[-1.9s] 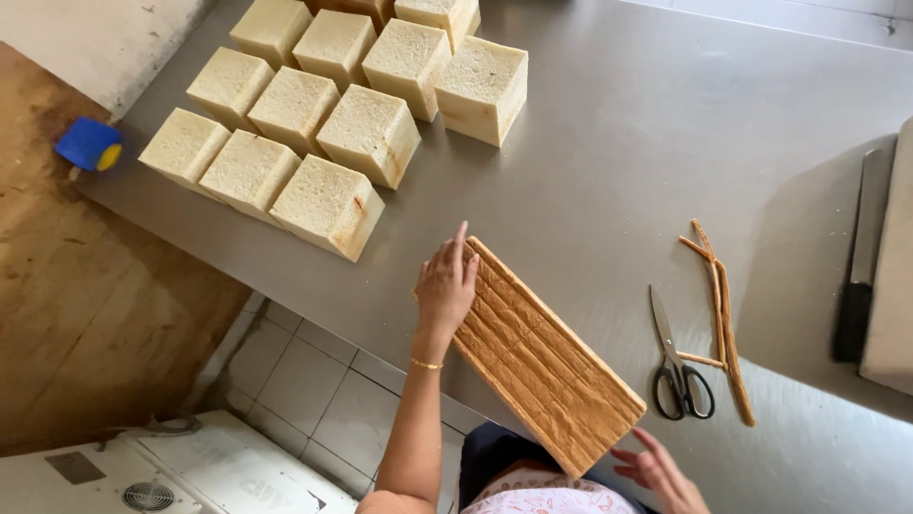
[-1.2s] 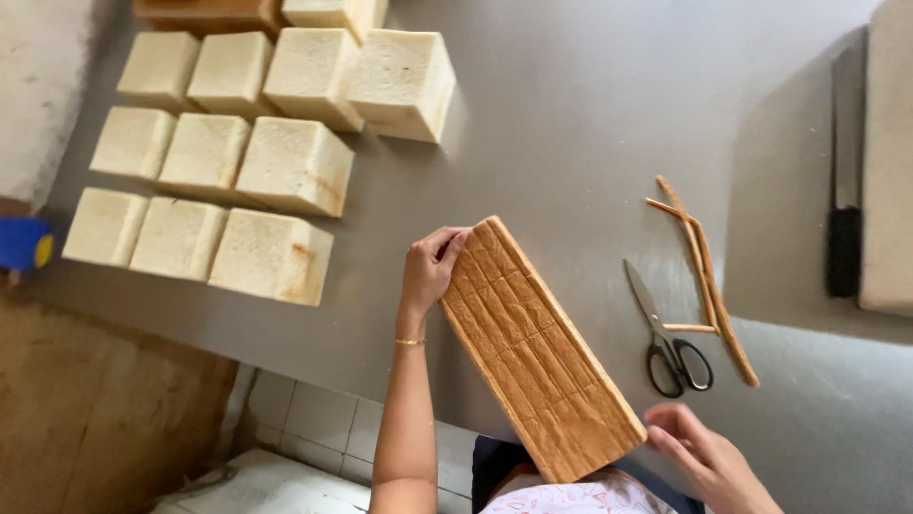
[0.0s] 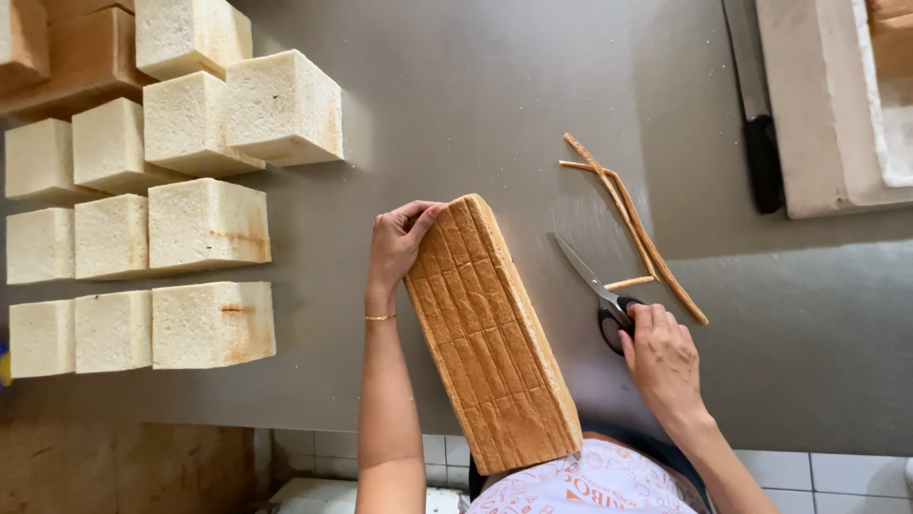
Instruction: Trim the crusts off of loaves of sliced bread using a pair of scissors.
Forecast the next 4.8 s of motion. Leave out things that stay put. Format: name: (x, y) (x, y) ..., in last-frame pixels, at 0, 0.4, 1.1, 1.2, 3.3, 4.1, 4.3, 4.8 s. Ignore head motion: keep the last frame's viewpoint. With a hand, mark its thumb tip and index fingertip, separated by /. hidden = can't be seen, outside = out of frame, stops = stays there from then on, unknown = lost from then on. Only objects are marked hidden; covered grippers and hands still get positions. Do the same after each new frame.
long brown bread loaf: (489, 337) (480, 305) (406, 281) (412, 260) outside stops
long brown bread loaf: (893, 50) (893, 50) (893, 50) (893, 50) (893, 50) outside outside outside
left hand: (440, 211)/(445, 207) (407, 199)/(420, 201) (328, 346)/(314, 342) (352, 336)/(330, 334) (585, 223)/(591, 208) outside outside outside
right hand: (629, 330)/(637, 309) (605, 378)/(600, 379) (501, 237)/(492, 197) (501, 183)/(490, 157) outside outside outside outside

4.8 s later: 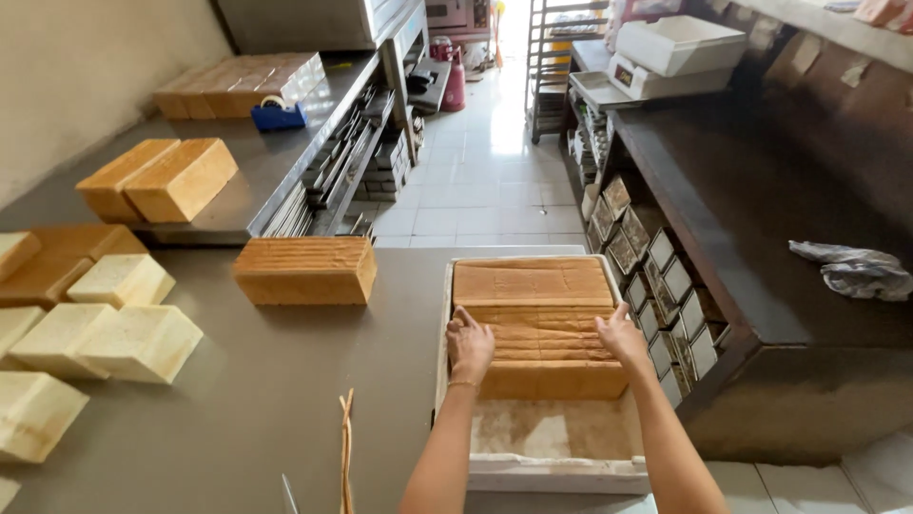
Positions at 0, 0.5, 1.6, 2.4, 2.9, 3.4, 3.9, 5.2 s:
black-handled scissors: (288, 495) (288, 495) hidden outside outside outside outside outside
long brown bread loaf: (545, 350) (543, 348) outside outside outside outside outside outside
left hand: (487, 326)/(457, 308) (478, 301)/(446, 299) outside outside outside/(110, 508) outside (226, 407)/(237, 379) (234, 409)/(247, 413)
right hand: (594, 319)/(620, 309) (615, 311)/(638, 303) (188, 491)/(224, 445) outside outside outside outside outside

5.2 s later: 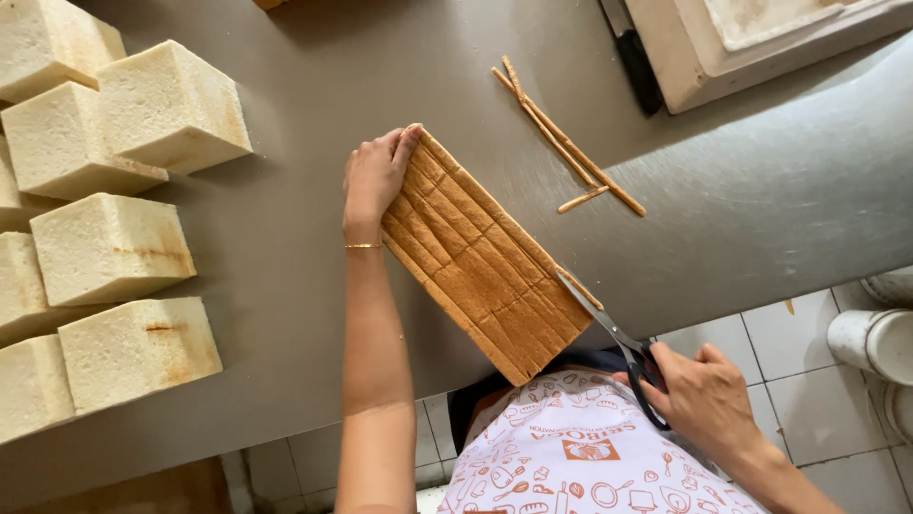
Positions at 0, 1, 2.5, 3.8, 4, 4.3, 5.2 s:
black-handled scissors: (625, 346) (599, 317) (582, 302) (563, 278) (553, 266) (553, 267) (537, 253)
long brown bread loaf: (478, 257) (480, 259) (487, 272) stops
left hand: (415, 127)/(411, 136) (418, 130)/(408, 165) (430, 141)/(424, 160) (429, 138)/(433, 157) (424, 137)/(432, 156) stops
right hand: (629, 379)/(663, 374) (592, 359)/(643, 350) (573, 341)/(626, 339) (570, 319)/(600, 304) (561, 311)/(590, 293) (558, 307)/(587, 292) (540, 288)/(573, 275)

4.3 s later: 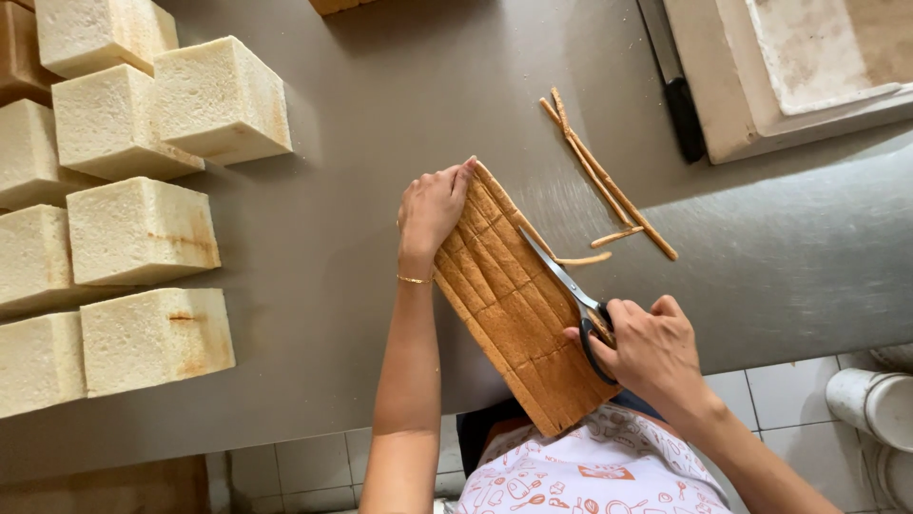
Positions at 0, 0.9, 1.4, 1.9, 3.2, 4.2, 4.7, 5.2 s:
black-handled scissors: (582, 301) (569, 286) (557, 268) (549, 260) (534, 238) (522, 225) (514, 216) (556, 224)
left hand: (470, 163)/(472, 181) (465, 165)/(470, 179) (465, 156)/(470, 186) (461, 152)/(465, 186) (461, 152)/(465, 189) (459, 153)/(467, 193) (459, 155)/(456, 203) (468, 162)/(472, 185)
right hand: (584, 342)/(613, 330) (568, 321)/(602, 311) (556, 307)/(589, 299) (549, 291)/(581, 287) (532, 270)/(566, 263) (528, 258)/(562, 251) (518, 245)/(552, 243) (542, 237)/(581, 246)

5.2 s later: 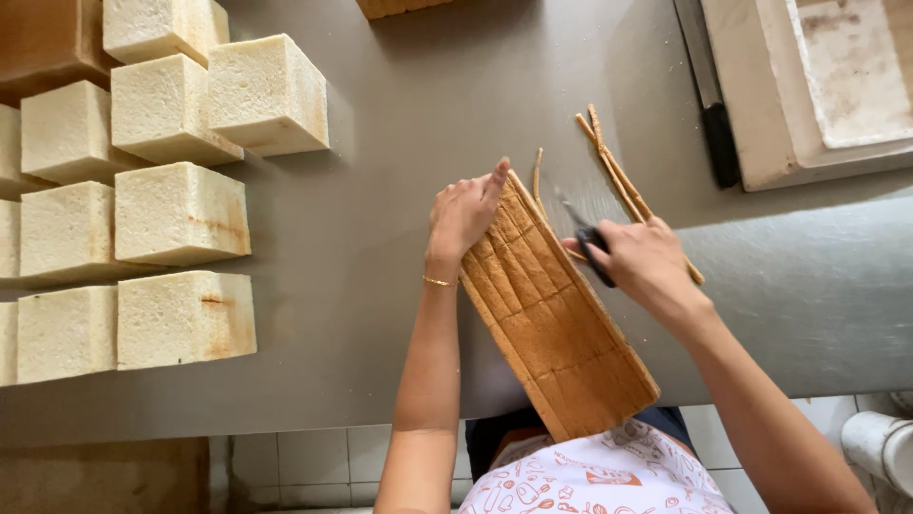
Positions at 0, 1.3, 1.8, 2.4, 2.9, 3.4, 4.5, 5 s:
black-handled scissors: (586, 237) (635, 371) (607, 338) (651, 308) (700, 363) (669, 401) (670, 399) (661, 390)
long brown bread loaf: (552, 310) (462, 375) (472, 330) (549, 291) (550, 282) (548, 273) (540, 279) (538, 279)
left hand: (506, 171)/(504, 193) (340, 347)/(348, 308) unknown
right hand: (572, 249)/(609, 261) (635, 395)/(631, 422) (604, 361)/(603, 374) (635, 317)/(642, 319) (684, 385)/(680, 390) (659, 439)/(703, 426) (657, 438)/(704, 441) (650, 427)/(699, 435)

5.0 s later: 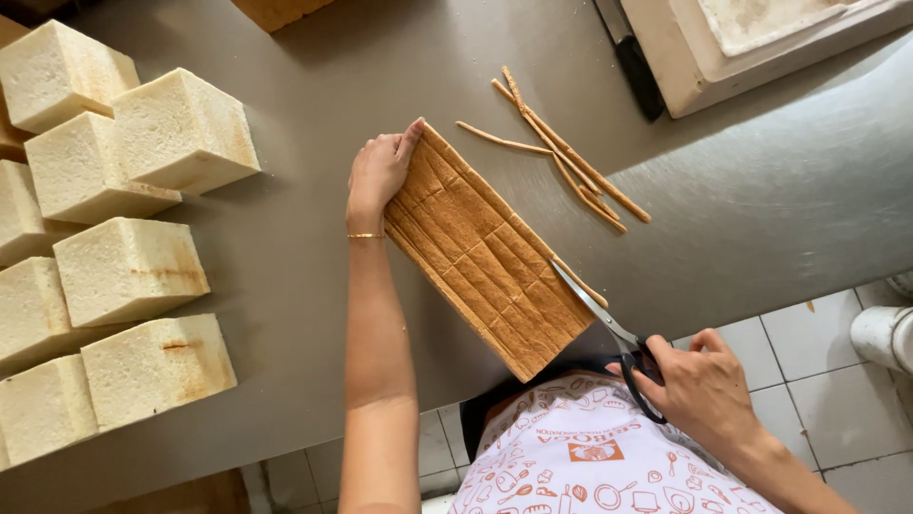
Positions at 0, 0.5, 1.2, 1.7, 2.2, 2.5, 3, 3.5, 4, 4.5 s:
black-handled scissors: (619, 336) (608, 324) (601, 323) (593, 314) (586, 303) (582, 295) (578, 291) (570, 282) (563, 276) (560, 271)
long brown bread loaf: (482, 253) (483, 254) (495, 273) (493, 274) (495, 275) stops
left hand: (420, 122)/(402, 173) (423, 122)/(405, 172) (432, 143)/(417, 187) (432, 143)/(421, 187) (433, 145)/(422, 187) (433, 145)/(421, 191) (435, 146)/(434, 178) stops
right hand: (613, 374)/(662, 371) (597, 361)/(648, 359) (590, 361)/(643, 355) (583, 353)/(635, 351) (579, 343)/(629, 343) (572, 339)/(619, 328) (583, 331)/(611, 316) (574, 320)/(606, 307) (566, 314)/(599, 302) (562, 306)/(594, 294)

